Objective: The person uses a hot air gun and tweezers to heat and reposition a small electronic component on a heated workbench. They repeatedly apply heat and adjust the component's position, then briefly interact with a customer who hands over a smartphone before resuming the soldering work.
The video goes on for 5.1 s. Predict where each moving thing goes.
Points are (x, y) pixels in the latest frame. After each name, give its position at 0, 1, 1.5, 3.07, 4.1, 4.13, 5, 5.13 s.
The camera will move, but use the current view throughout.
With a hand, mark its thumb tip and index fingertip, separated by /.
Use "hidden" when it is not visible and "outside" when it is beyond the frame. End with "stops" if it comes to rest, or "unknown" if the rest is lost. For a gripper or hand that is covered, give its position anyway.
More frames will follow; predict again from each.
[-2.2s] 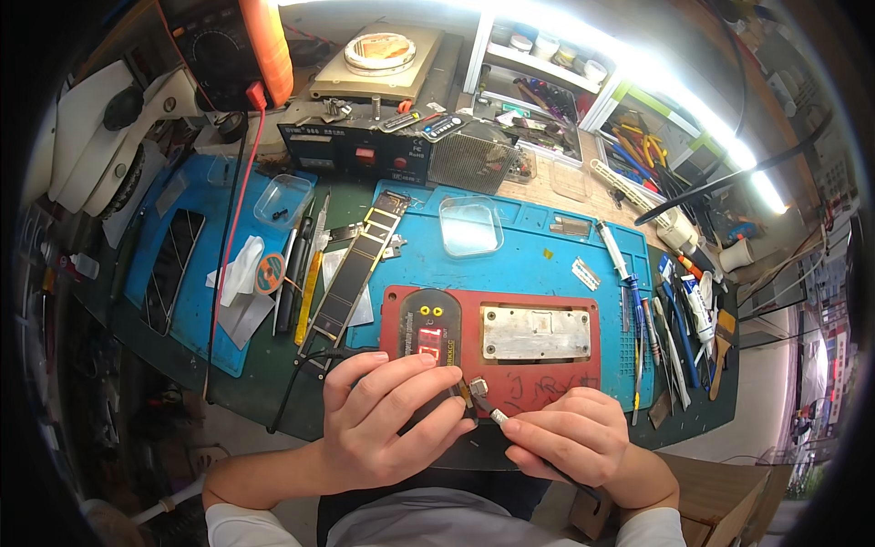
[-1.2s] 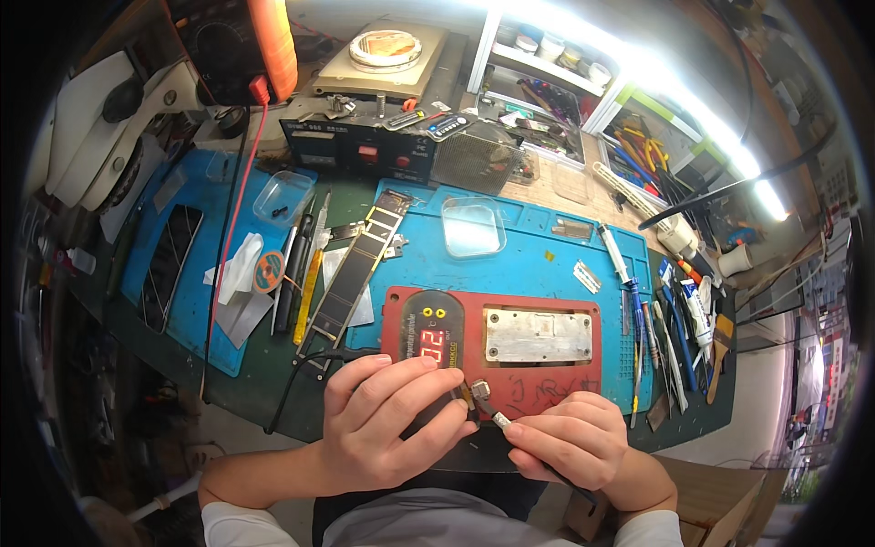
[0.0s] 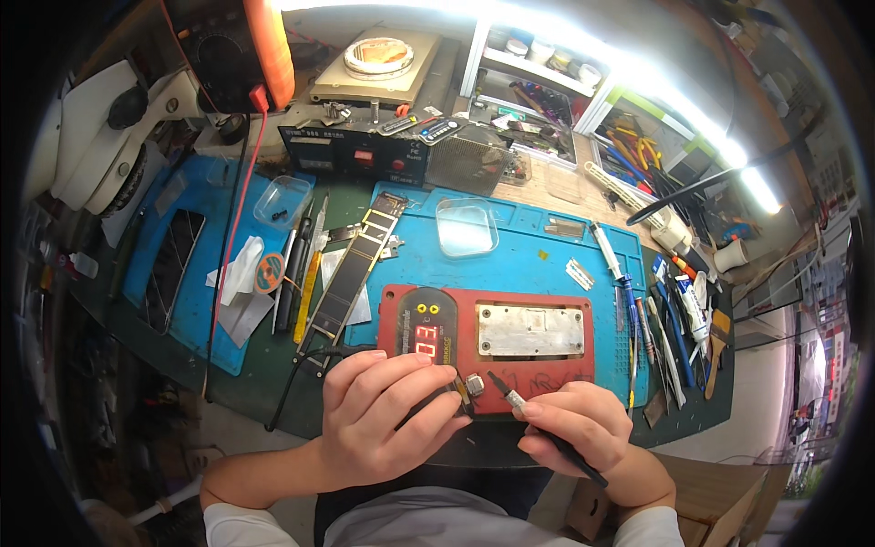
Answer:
small black circuit board with metal connector: (468, 391) (459, 378) (436, 362) (490, 378) (533, 414) (532, 415) (535, 390) (536, 391)
black-handled craft knife with silver collar: (550, 433) (644, 342) hidden hidden (651, 365) stops
metal tweezers with yellow band: (633, 364) (633, 364) (626, 350) (630, 345) (576, 402) (576, 404) (583, 391) (584, 389)
left hand: (459, 416)/(450, 399) (441, 391)/(441, 383) (410, 373)/(424, 363) (448, 393)/(483, 385) (489, 431)/(517, 419) (489, 433)/(517, 421) (411, 500)/(405, 439) (400, 485)/(397, 433)
right hand: (508, 440)/(523, 406) (650, 359)/(646, 339) (620, 371)/(628, 343) (608, 344)/(602, 335) (553, 422)/(543, 420) (553, 424)/(545, 424) (557, 401)/(553, 399) (557, 401)/(554, 399)

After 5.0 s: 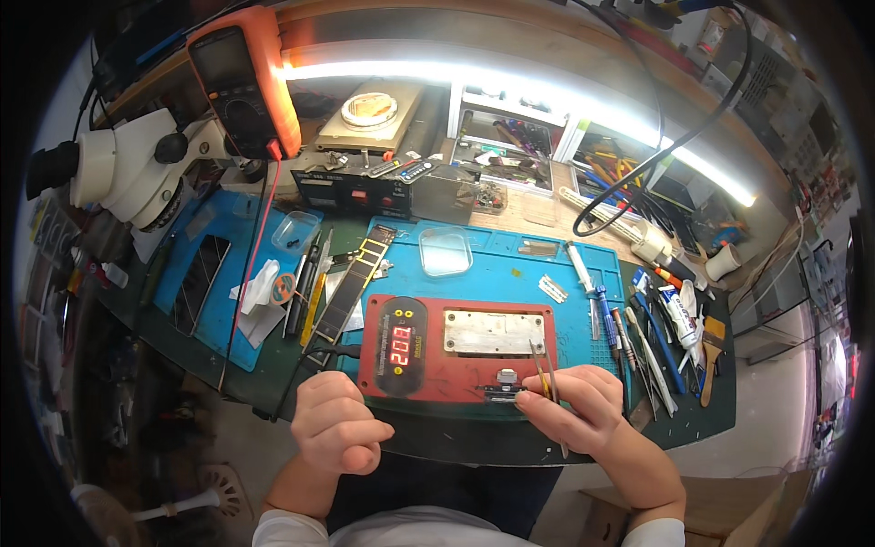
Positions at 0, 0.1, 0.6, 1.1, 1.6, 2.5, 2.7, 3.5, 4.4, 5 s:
small black circuit board with metal connector: (503, 390) (503, 390) (501, 390) (503, 387) (500, 415) (496, 419) (494, 413) (498, 396) (490, 406) (471, 397)
metal tweezers with yellow band: (550, 391) (550, 389) (549, 390) (550, 387) (545, 421) (538, 418) (539, 416) (552, 401) (542, 402) (574, 399)
left hand: (373, 465)/(382, 424) (365, 449)/(374, 417) (342, 414)/(333, 401) (368, 422)/(365, 383) (492, 429)/(474, 412) (477, 424)/(477, 408) (475, 416)/(470, 406) (437, 398)/(433, 389) (459, 410)/(471, 401) (446, 409)/(439, 406)
right hand: (527, 402)/(518, 397) (526, 402)/(518, 397) (527, 401)/(519, 395) (529, 399)/(520, 393) (523, 424)/(513, 427) (518, 430)/(520, 431) (514, 427)/(518, 430) (514, 411)/(522, 410) (506, 420)/(514, 416) (528, 403)/(538, 398)

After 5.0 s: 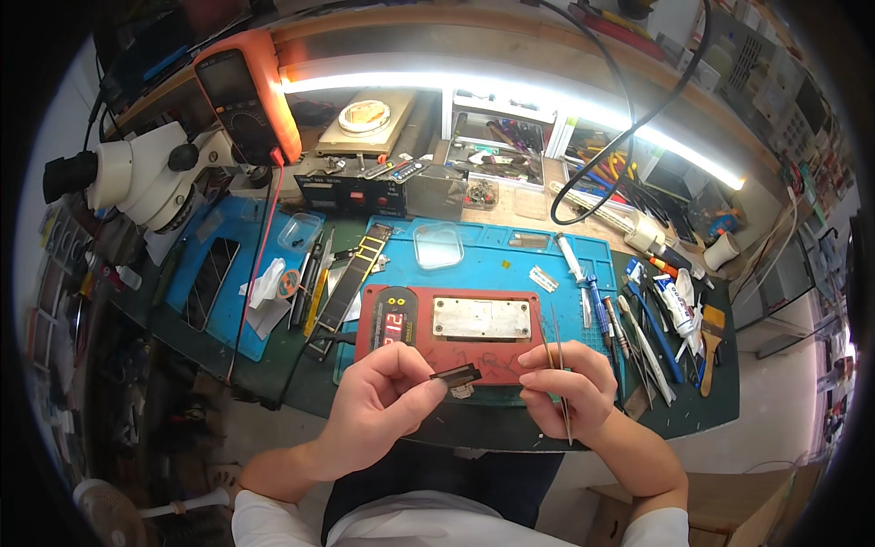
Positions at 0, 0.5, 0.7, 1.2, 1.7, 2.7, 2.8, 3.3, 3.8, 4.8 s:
small black circuit board with metal connector: (458, 377) (483, 400) (483, 398) (479, 398) (474, 412) (478, 365) (474, 363) (454, 356) hidden hidden
metal tweezers with yellow band: (561, 382) (534, 380) (534, 378) (528, 386) (518, 402) (521, 362) (517, 363) (494, 361) (475, 322) hidden
left hand: (435, 388)/(428, 386) (466, 407)/(454, 405) (467, 407)/(455, 406) (445, 403)/(461, 395) (438, 417)/(457, 409) (448, 393)/(447, 373) (448, 386)/(447, 365) (434, 364)/(435, 355) (427, 353)/(434, 350) (426, 348)/(430, 344)
right hand: (516, 386)/(523, 379) (497, 405)/(499, 380) (498, 402)/(503, 381) (495, 410)/(501, 397) (499, 419)/(492, 414) (505, 385)/(496, 370) (504, 384)/(493, 370) (479, 380)/(488, 367) (458, 370)/(482, 371) (466, 379)/(471, 369)

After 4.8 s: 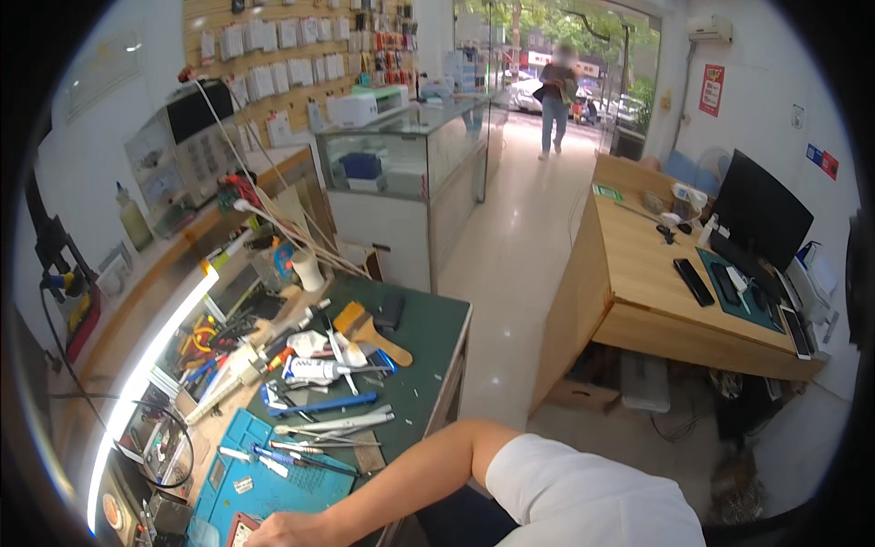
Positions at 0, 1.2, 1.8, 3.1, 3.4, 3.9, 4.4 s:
metal tweezers with yellow band: hidden hidden hidden (271, 481) (287, 482) (307, 497) (307, 497)
right hand: outside outside outside (291, 495)/(289, 490) (299, 490)/(297, 485) (321, 469)/(330, 457) (351, 450)/(347, 440)

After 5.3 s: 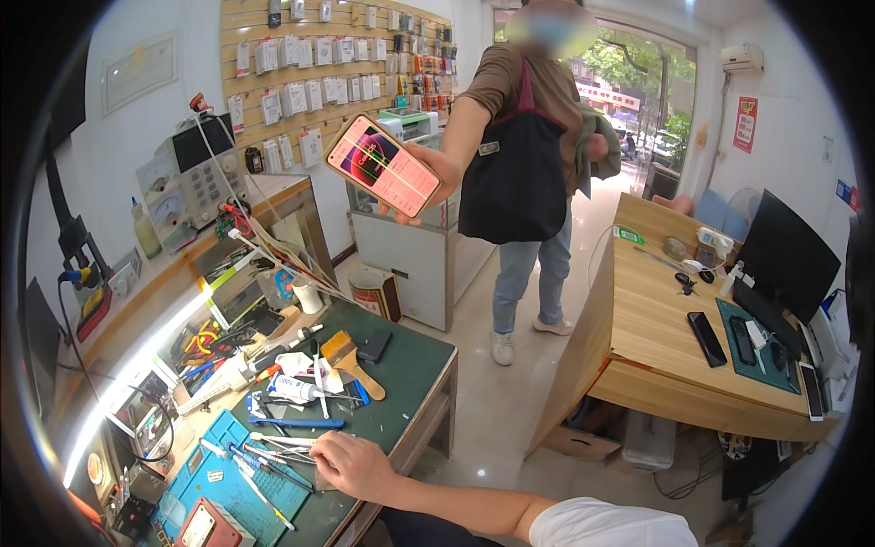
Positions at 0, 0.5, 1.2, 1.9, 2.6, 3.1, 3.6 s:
metal tweezers with yellow band: (265, 499) (265, 499) (265, 499) (243, 483) (219, 463) outside outside
right hand: (319, 459)/(320, 452) (324, 451)/(324, 445) (322, 441)/(315, 428) (282, 483)/(266, 476) (218, 468)/(211, 456) outside outside

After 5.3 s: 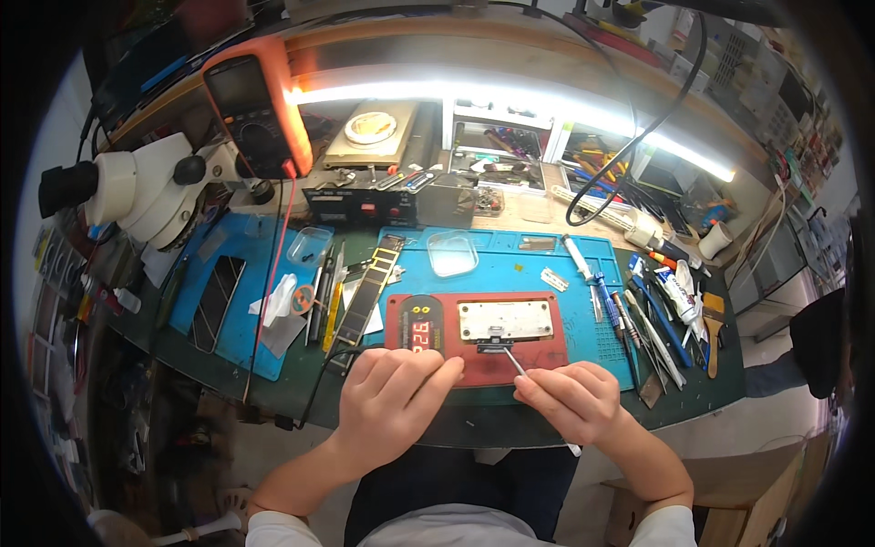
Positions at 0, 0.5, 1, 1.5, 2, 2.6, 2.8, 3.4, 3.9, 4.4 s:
metal tweezers with yellow band: (533, 383) (533, 394) (534, 397) (534, 400) (535, 398) (534, 398) (534, 398) (533, 400) (534, 398) (559, 386)
left hand: (445, 380)/(452, 364) (457, 377)/(478, 352) (452, 375)/(470, 352) (459, 382)/(468, 370) (456, 377)/(473, 355) stops

